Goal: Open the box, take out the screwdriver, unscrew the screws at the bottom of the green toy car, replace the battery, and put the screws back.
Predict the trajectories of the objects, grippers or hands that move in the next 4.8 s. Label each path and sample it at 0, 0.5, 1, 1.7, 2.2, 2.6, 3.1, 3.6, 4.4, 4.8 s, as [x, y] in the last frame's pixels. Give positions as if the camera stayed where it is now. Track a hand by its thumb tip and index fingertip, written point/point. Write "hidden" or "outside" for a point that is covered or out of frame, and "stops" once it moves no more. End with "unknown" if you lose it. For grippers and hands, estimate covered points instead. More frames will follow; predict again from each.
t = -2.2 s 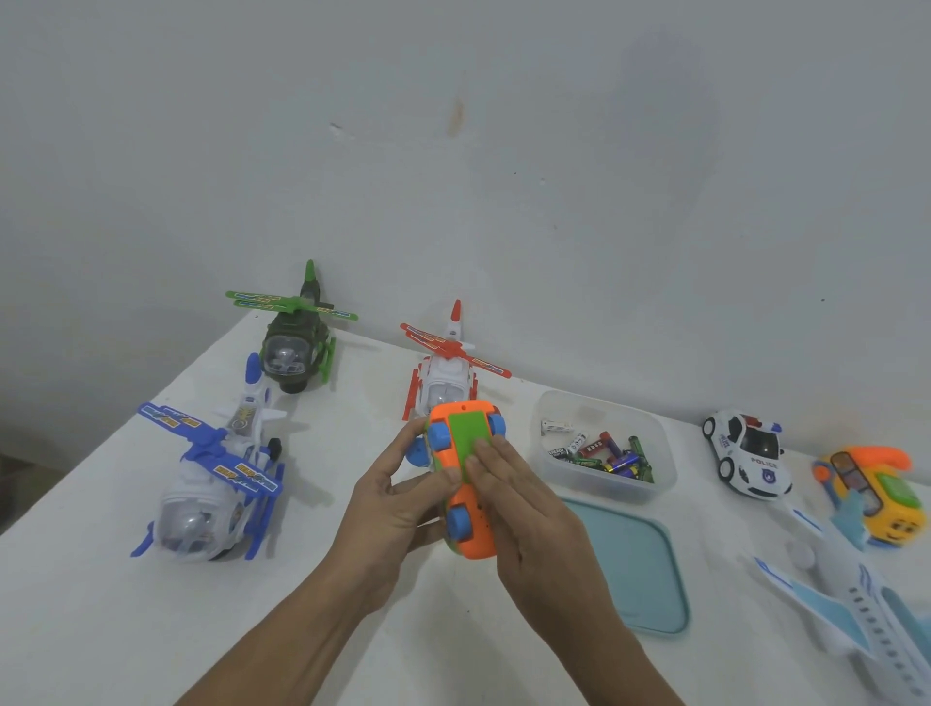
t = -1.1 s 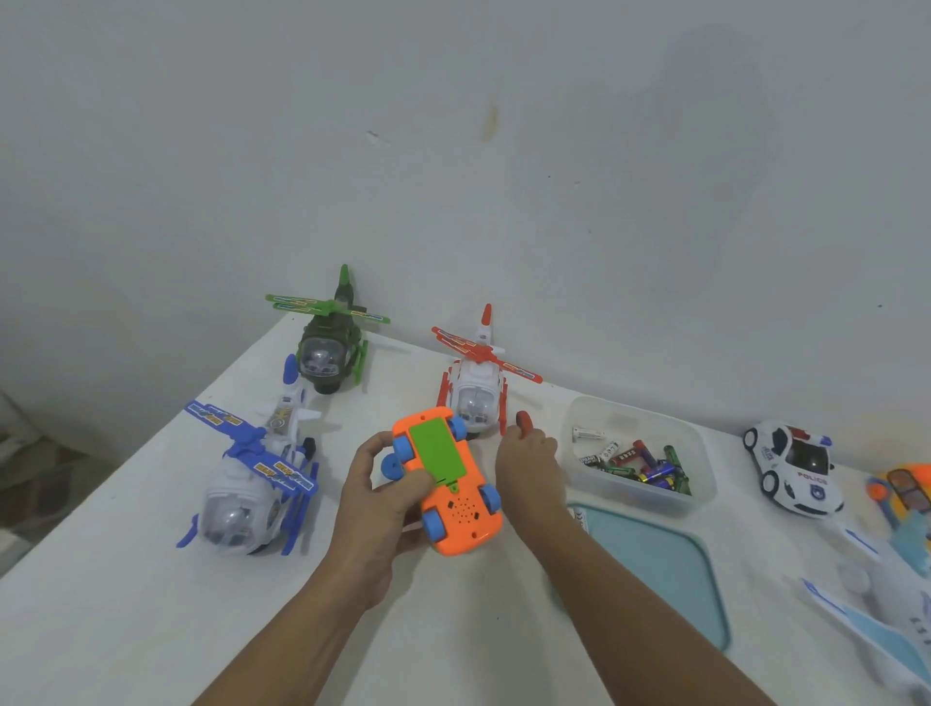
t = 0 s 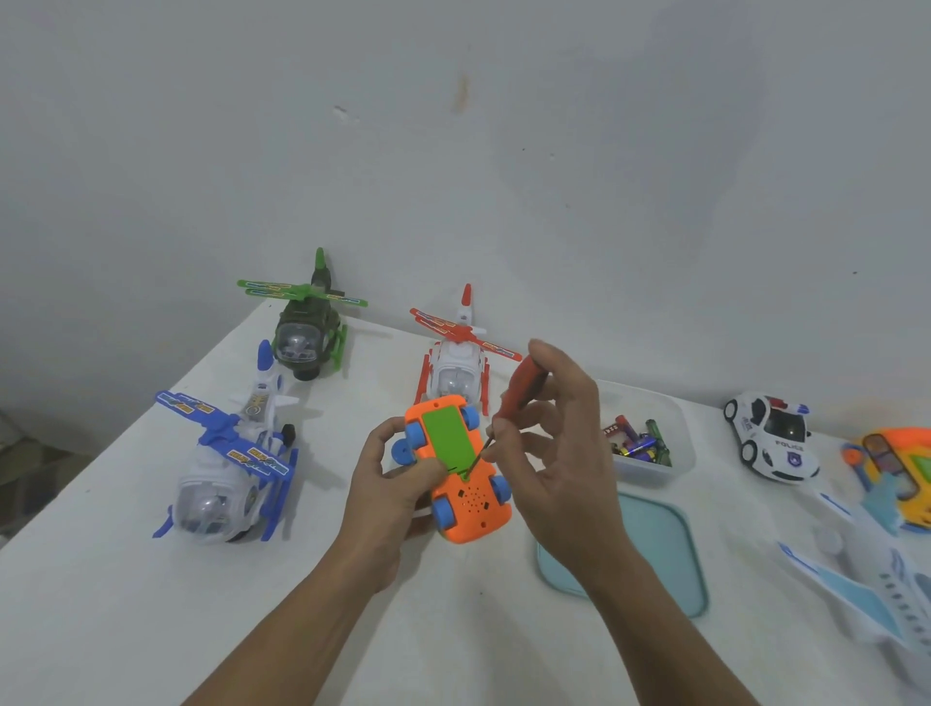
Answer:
green and orange toy car: [455, 469] [460, 471] [470, 470] [482, 473] [487, 474] [488, 472] [492, 473] [470, 476] [407, 495] [418, 476]
red-handled screwdriver: [508, 410] [499, 434] [503, 435] [519, 453] [527, 448] [541, 474] [536, 430] [534, 400] [511, 428] [500, 441]
left hand: [442, 459]/[422, 420] [447, 457]/[426, 423] [458, 458]/[439, 426] [469, 461]/[450, 426] [475, 458]/[451, 424] [474, 458]/[455, 421] [480, 461]/[461, 425] [458, 466]/[444, 428] [405, 488]/[382, 432] [403, 450]/[392, 455]
right hand: [499, 423]/[524, 351] [516, 407]/[521, 384] [541, 399]/[526, 389] [539, 402]/[553, 408] [556, 403]/[558, 402] [542, 412]/[530, 409] [523, 396]/[565, 391] [530, 398]/[554, 340] [516, 442]/[510, 433] [435, 457]/[452, 421]

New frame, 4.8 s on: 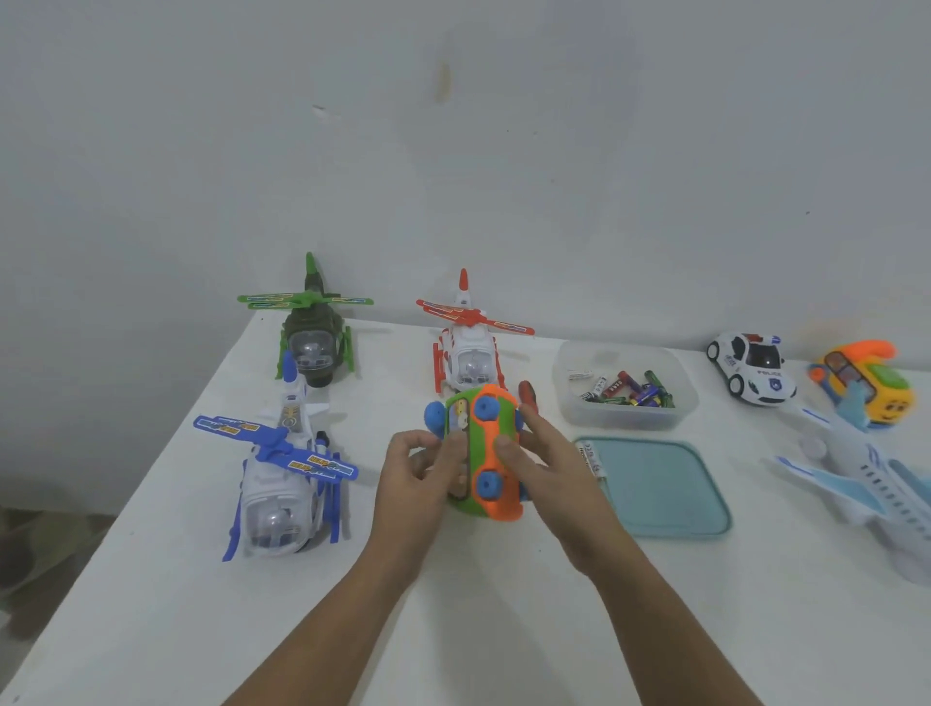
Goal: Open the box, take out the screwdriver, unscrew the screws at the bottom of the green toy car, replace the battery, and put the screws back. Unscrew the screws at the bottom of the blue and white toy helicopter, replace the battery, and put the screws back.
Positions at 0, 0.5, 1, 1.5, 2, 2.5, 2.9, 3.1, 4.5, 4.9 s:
green and orange toy car: [482, 451] [527, 446] [518, 440] [521, 443] [522, 445] [510, 449] [533, 473] stops
blue and white toy helicopter: [282, 475] [282, 475] [282, 475] [282, 475] [282, 475] [282, 475] [282, 475] [293, 474] [504, 381] [512, 377]
left hand: [456, 432]/[443, 439] [493, 443]/[490, 437] [488, 437]/[496, 431] [505, 440]/[496, 431] [502, 430]/[505, 431] [474, 466]/[457, 451] [359, 516]/[357, 516] [309, 521]/[287, 521] [483, 421]/[479, 417] [489, 359]/[480, 340]
right hand: [492, 431]/[498, 397] [530, 444]/[504, 413] [521, 433]/[500, 429] [511, 454]/[498, 443] [513, 446]/[505, 464] [515, 441]/[533, 416] [404, 460]/[399, 441] [354, 482]/[344, 463] [535, 380]/[561, 331] [516, 392]/[547, 343]

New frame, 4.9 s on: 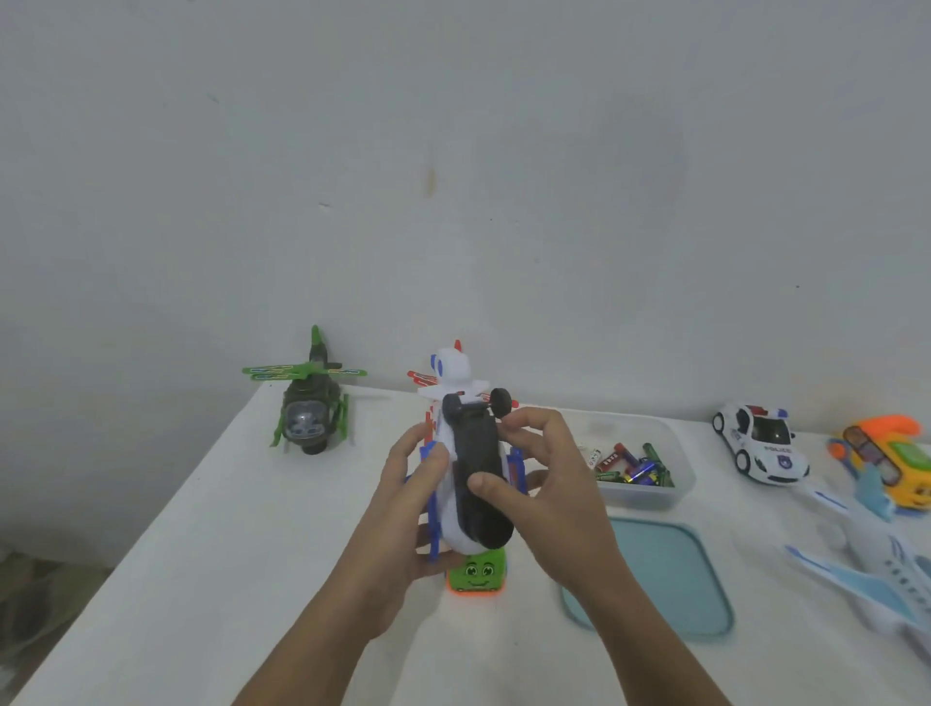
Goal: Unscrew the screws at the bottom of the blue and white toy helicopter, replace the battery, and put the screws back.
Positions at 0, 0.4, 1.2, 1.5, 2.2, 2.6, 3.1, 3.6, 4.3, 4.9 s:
red-handled screwdriver: [517, 504] [517, 504] [517, 504] [517, 504] [515, 465] [529, 494] [552, 350] [525, 371] [529, 344] [529, 330]
blue and white toy helicopter: [471, 459] [455, 467] [445, 488] [446, 500] [435, 514] [424, 524] [455, 522] [468, 513] [488, 488] [496, 475]
black battery cover: [477, 448] [449, 443] [436, 459] [438, 468] [424, 481] [417, 491] [449, 487] [461, 476] [484, 453] [490, 441]
left hand: [443, 442]/[441, 421] [446, 459]/[433, 426] [444, 472]/[409, 407] [444, 478]/[416, 417] [435, 502]/[389, 429] [432, 512]/[386, 423] [460, 511]/[416, 422] [488, 492]/[425, 405] [493, 482]/[446, 397] [507, 477]/[454, 387]
right hand: [472, 475]/[501, 427] [506, 459]/[502, 416] [501, 482]/[494, 435] [503, 487]/[498, 442] [530, 491]/[519, 463] [544, 506]/[529, 478] [540, 373]/[614, 278] [514, 395]/[557, 309] [537, 339]/[536, 284] [555, 309]/[536, 279]

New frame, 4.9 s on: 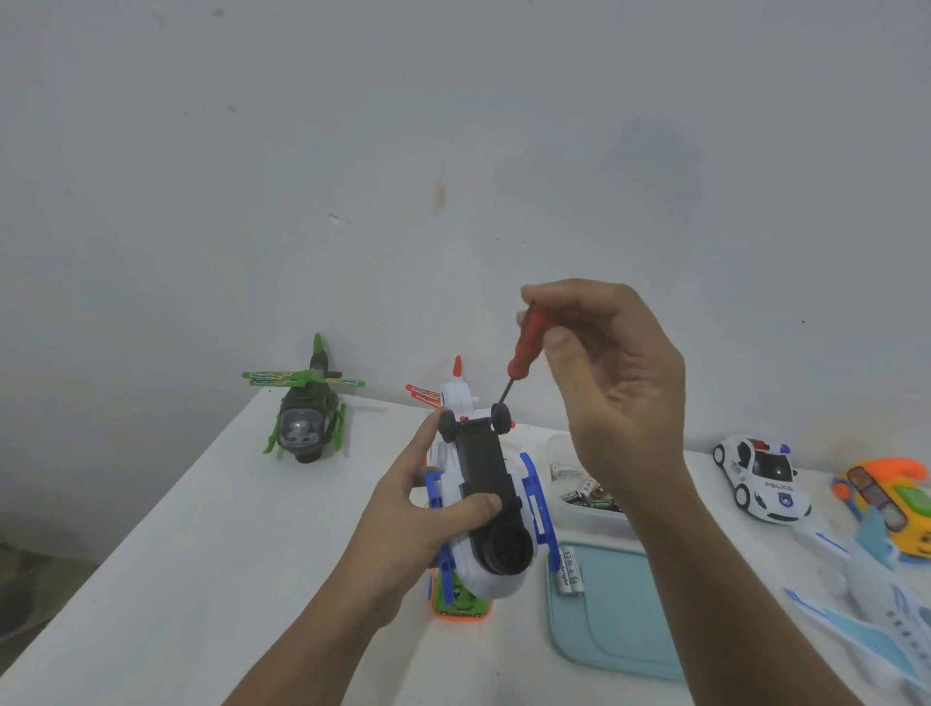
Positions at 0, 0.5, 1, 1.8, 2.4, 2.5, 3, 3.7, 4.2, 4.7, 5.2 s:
red-handled screwdriver: [524, 354] [522, 344] [526, 342] [531, 338] [574, 332] [582, 332] [576, 339] [567, 324] [571, 326] [598, 334] [619, 377]
blue and white toy helicopter: [484, 498] [484, 485] [488, 470] [489, 466] [493, 464] [492, 460] [493, 459] [500, 466] [501, 473] [487, 467] [489, 479]
black battery cover: [482, 463] [483, 453] [487, 445] [489, 440] [492, 437] [491, 433] [491, 431] [499, 437] [501, 441] [501, 445] [507, 492]
white AA battery: hidden hidden hidden hidden hidden hidden hidden hidden hidden [475, 434] [482, 459]
left hand: [496, 501]/[448, 405] [496, 496]/[452, 397] [500, 482]/[457, 385] [501, 476]/[462, 381] [501, 477]/[467, 382] [499, 473]/[462, 379] [502, 460]/[465, 373] [512, 477]/[472, 378] [518, 476]/[477, 381] [507, 470]/[463, 384] [507, 524]/[464, 391]
right hand: [550, 335]/[533, 304] [530, 321]/[535, 279] [531, 312]/[534, 274] [537, 321]/[537, 266] [550, 359]/[602, 258] [554, 355]/[616, 262] [546, 360]/[609, 277] [546, 351]/[576, 263] [549, 355]/[579, 255] [564, 367]/[615, 254] [575, 403]/[639, 280]

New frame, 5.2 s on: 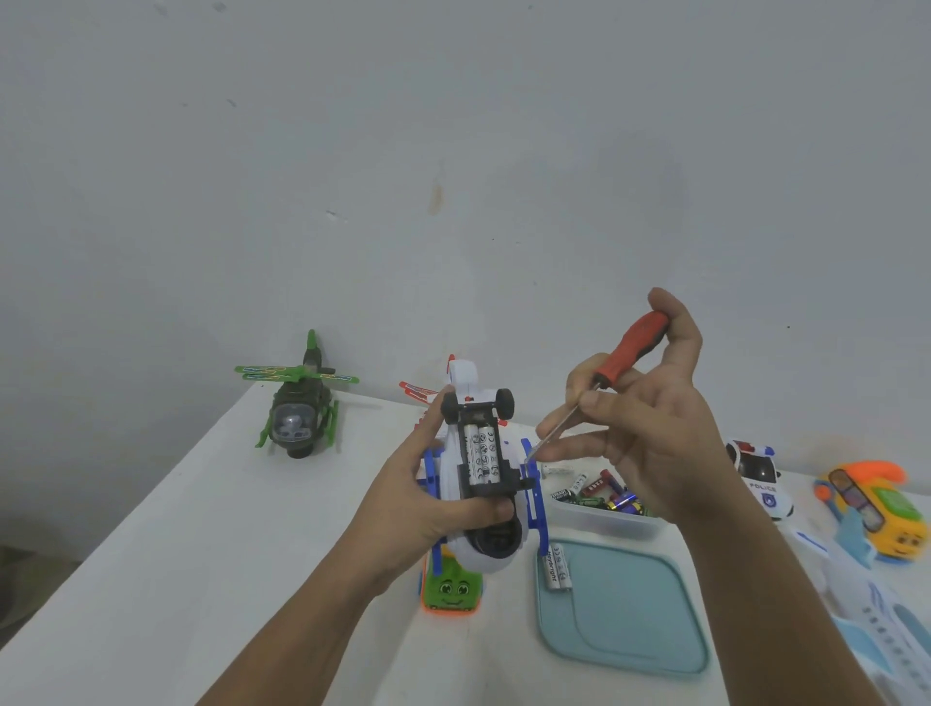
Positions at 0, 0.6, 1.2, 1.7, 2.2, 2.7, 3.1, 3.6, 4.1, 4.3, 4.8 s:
red-handled screwdriver: [610, 374] [561, 378] [567, 345] [605, 353] [566, 431] [619, 432] [614, 555] [627, 525] [663, 399] [622, 466] [622, 502]
blue and white toy helicopter: [482, 473] [485, 481] [490, 478] [490, 474] [491, 472] [493, 476] [500, 481] stops
black battery cover: [499, 486] [506, 504] [514, 501] [513, 499] [522, 502] [521, 504] [528, 512] [529, 528] [541, 539] [532, 535] [535, 528]
white AA battery: [489, 454] [493, 469] [502, 464] [496, 482] [500, 479] [565, 460] [586, 564] [579, 567] stops
white AA battery: [474, 454] [480, 464] [487, 463] [494, 448] [498, 445] [500, 464] [507, 473] [509, 483] [516, 487] [507, 482] [514, 475]
left hand: [498, 518]/[458, 387] [504, 532]/[464, 392] [514, 534]/[468, 388] [507, 524]/[465, 386] [526, 530]/[479, 379] [532, 541]/[477, 386] [525, 541]/[485, 403] [534, 557]/[485, 406] [539, 569]/[491, 408] [533, 564]/[479, 402] [531, 565]/[484, 401]
right hand: [567, 399]/[631, 280] [519, 407]/[587, 315] [531, 382]/[577, 265] [565, 367]/[610, 262] [498, 461]/[567, 465] [555, 456]/[590, 461] [585, 567]/[604, 575] [604, 535]/[612, 557] [613, 402]/[617, 405] [578, 479]/[587, 472] [584, 503]/[596, 494]

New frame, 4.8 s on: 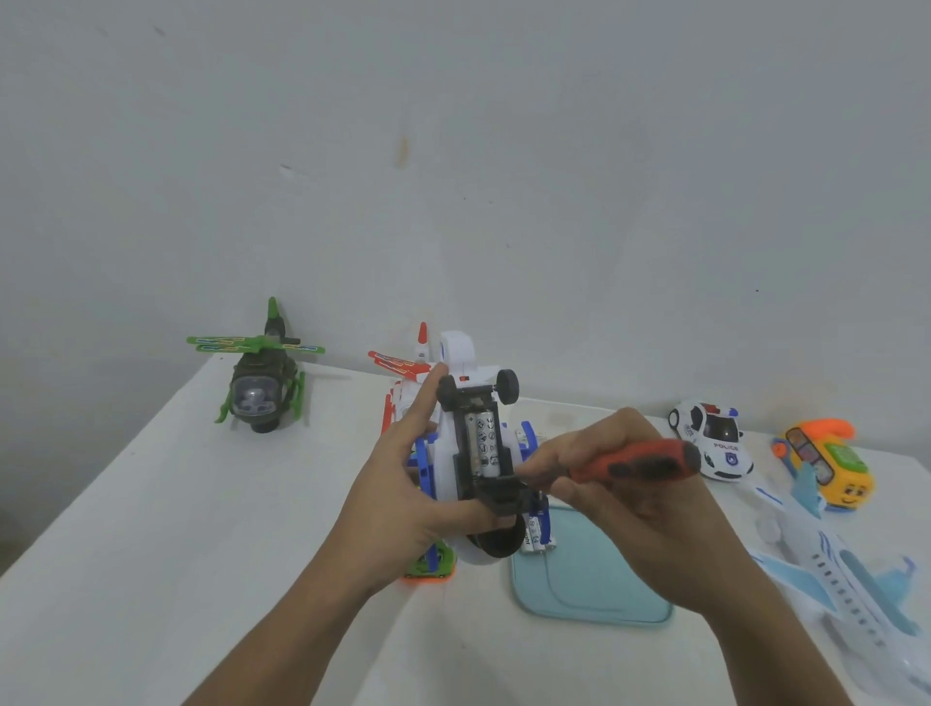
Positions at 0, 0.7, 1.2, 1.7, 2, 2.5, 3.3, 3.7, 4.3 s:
red-handled screwdriver: [596, 469] [634, 478] [659, 446] [610, 440] [627, 391] [559, 448] [588, 505] [582, 505] [645, 334]
blue and white toy helicopter: [476, 456] [485, 451] [487, 454] [489, 455] [490, 457] [482, 453] [462, 468] [455, 465] [473, 464]
black battery cover: [508, 496] [523, 494] [522, 493] [536, 518] [539, 519] [545, 526] [506, 515] [500, 511] [515, 509]
white AA battery: [486, 444] [498, 436] [500, 446] [510, 459] [512, 463] [508, 456] [566, 523] [555, 527] [567, 530]
left hand: [504, 533]/[454, 368] [509, 512]/[463, 361] [512, 520]/[470, 371] [535, 539]/[482, 363] [539, 543]/[480, 370] [529, 540]/[468, 377] [505, 532]/[428, 381] [501, 539]/[423, 378] [518, 541]/[455, 377]
right hand: [558, 471]/[570, 462] [590, 476]/[605, 467] [617, 437]/[630, 422] [575, 458]/[576, 449] [597, 416]/[581, 414] [492, 489]/[542, 494] [562, 545]/[565, 521] [559, 525]/[567, 517] [617, 333]/[641, 275]

